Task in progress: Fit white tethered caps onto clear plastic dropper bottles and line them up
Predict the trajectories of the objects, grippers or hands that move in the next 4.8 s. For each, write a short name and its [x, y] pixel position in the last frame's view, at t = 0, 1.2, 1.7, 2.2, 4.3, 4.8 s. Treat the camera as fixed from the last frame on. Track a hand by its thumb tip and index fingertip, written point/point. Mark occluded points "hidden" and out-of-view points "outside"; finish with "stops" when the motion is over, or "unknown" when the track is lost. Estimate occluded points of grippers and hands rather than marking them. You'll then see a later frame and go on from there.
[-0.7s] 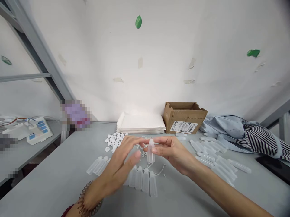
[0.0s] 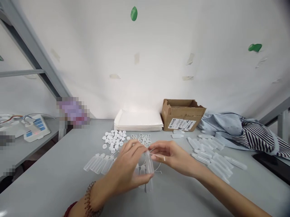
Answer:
clear plastic dropper bottle: [149, 163] [160, 176] [162, 180] [157, 182] [155, 180] [155, 180]
white tethered cap: [150, 151] [162, 165] [162, 167] [158, 170] [161, 171] [161, 171]
left hand: [149, 171]/[150, 155] [155, 183]/[161, 162] [157, 186]/[165, 167] [155, 191]/[159, 177] [128, 142]/[131, 143] [123, 141]/[129, 141]
right hand: [149, 159]/[147, 152] [165, 165]/[158, 164] [161, 167]/[157, 172] [162, 172]/[160, 177] unknown

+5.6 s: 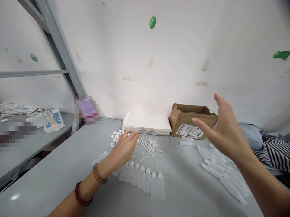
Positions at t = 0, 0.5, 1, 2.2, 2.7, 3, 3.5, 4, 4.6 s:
clear plastic dropper bottle: [187, 139] [187, 139] hidden [179, 164] [176, 168] [176, 166] [176, 164] [175, 166] [174, 173]
white tethered cap: hidden hidden hidden [144, 141] [144, 140] [144, 137] [147, 148] [150, 154] [161, 167]
left hand: [132, 144]/[142, 137] [143, 148]/[148, 148] [146, 149]/[147, 155] [145, 140]/[146, 141] [146, 139]/[144, 140] [146, 135]/[145, 137] [147, 139]/[148, 145] [150, 144]/[151, 152] [166, 172]/[160, 168]
right hand: [196, 117]/[214, 94] [188, 143]/[185, 139] [175, 147]/[175, 141] [178, 164]/[171, 159] [175, 168]/[167, 162] [176, 167]/[168, 162] [175, 166]/[174, 160] [173, 170]/[173, 163] [171, 180]/[168, 168]

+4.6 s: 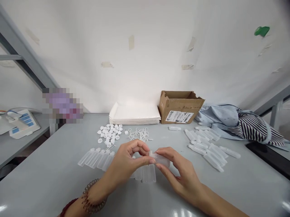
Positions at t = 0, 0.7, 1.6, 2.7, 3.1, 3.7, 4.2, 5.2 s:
clear plastic dropper bottle: [161, 159] [166, 148] [157, 159] [159, 166] [160, 172] [158, 170] [158, 172] [160, 170]
white tethered cap: [150, 154] [166, 138] [164, 150] [165, 152] [160, 158] [159, 157] stops
left hand: [155, 158]/[149, 155] [148, 146]/[153, 146] [155, 164]/[158, 148] [155, 169]/[160, 153] [157, 178]/[163, 161] [157, 178]/[162, 161] [159, 182]/[160, 165] [160, 181]/[159, 163]
right hand: [160, 165]/[156, 154] [165, 142]/[158, 146] [159, 155]/[154, 150] [159, 156]/[157, 158] [162, 162]/[161, 163] [165, 159]/[161, 167] [164, 160]/[160, 168] [165, 160]/[155, 161]

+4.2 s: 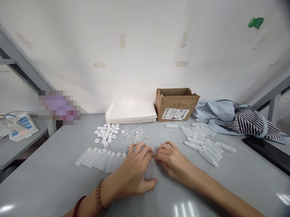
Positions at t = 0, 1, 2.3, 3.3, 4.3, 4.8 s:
white tethered cap: [154, 154] [153, 155] [152, 157] [152, 157] [160, 159] [160, 159]
left hand: [154, 178]/[155, 162] [155, 177]/[154, 160] [154, 178]/[153, 162] [154, 179]/[152, 163] [149, 139]/[148, 143] [141, 117]/[141, 117]
right hand: [160, 157]/[155, 165] [160, 157]/[150, 158] [156, 160]/[151, 165] [160, 159]/[154, 164] [177, 130]/[168, 127] [173, 130]/[168, 128]

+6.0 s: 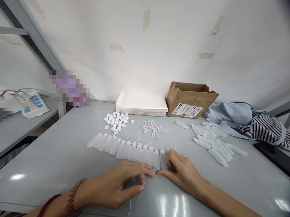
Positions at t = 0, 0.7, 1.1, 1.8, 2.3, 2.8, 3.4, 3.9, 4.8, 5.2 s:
clear plastic dropper bottle: [164, 160] [164, 155] [164, 155] [164, 155] [163, 154] stops
clear plastic dropper bottle: [182, 125] [182, 125] [182, 125] [182, 125] [182, 125] [182, 125] [182, 125] [182, 125] [181, 124] [170, 139]
white tethered cap: [131, 201] [112, 194] [111, 185] [128, 192] [132, 189] [135, 187] [138, 194] [137, 195] [161, 137] [158, 140]
left hand: [141, 191]/[144, 192] [121, 181]/[123, 181] [120, 174]/[120, 175] [137, 181]/[137, 182] [143, 180]/[141, 181] [143, 177]/[143, 178] [145, 183]/[143, 183] [145, 183]/[148, 186] [165, 134]/[161, 135] [162, 135]/[157, 132]
right hand: [160, 171]/[170, 169] [161, 166]/[172, 167] [161, 165]/[171, 166] [158, 166]/[169, 166] [158, 164]/[169, 164] [160, 162]/[170, 163] [165, 160]/[176, 166] [161, 164]/[172, 170] [184, 126]/[176, 124] [175, 140]/[173, 136]

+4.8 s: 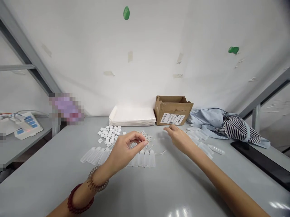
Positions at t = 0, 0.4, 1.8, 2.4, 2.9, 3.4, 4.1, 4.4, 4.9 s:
clear plastic dropper bottle: [167, 131] [154, 144] [153, 150] [156, 155] [151, 159] [152, 156] [154, 157] [154, 156] [156, 160]
white tethered cap: [145, 143] [143, 146] [141, 156] [148, 166] [157, 151] [154, 149] [158, 146] stops
left hand: [148, 140]/[146, 142] [145, 141]/[143, 140] [147, 142]/[148, 148] [152, 155]/[158, 150] [152, 149]/[150, 155] [151, 151]/[153, 157] [155, 164]/[155, 146] [153, 160]/[156, 147] [154, 163]/[157, 150]
right hand: [170, 133]/[163, 132] [157, 145]/[157, 142] [154, 146]/[154, 151] [154, 146]/[153, 155] [146, 162]/[149, 148] [150, 159]/[150, 148] [154, 151]/[152, 151] [155, 147]/[151, 149] [154, 151]/[154, 154]

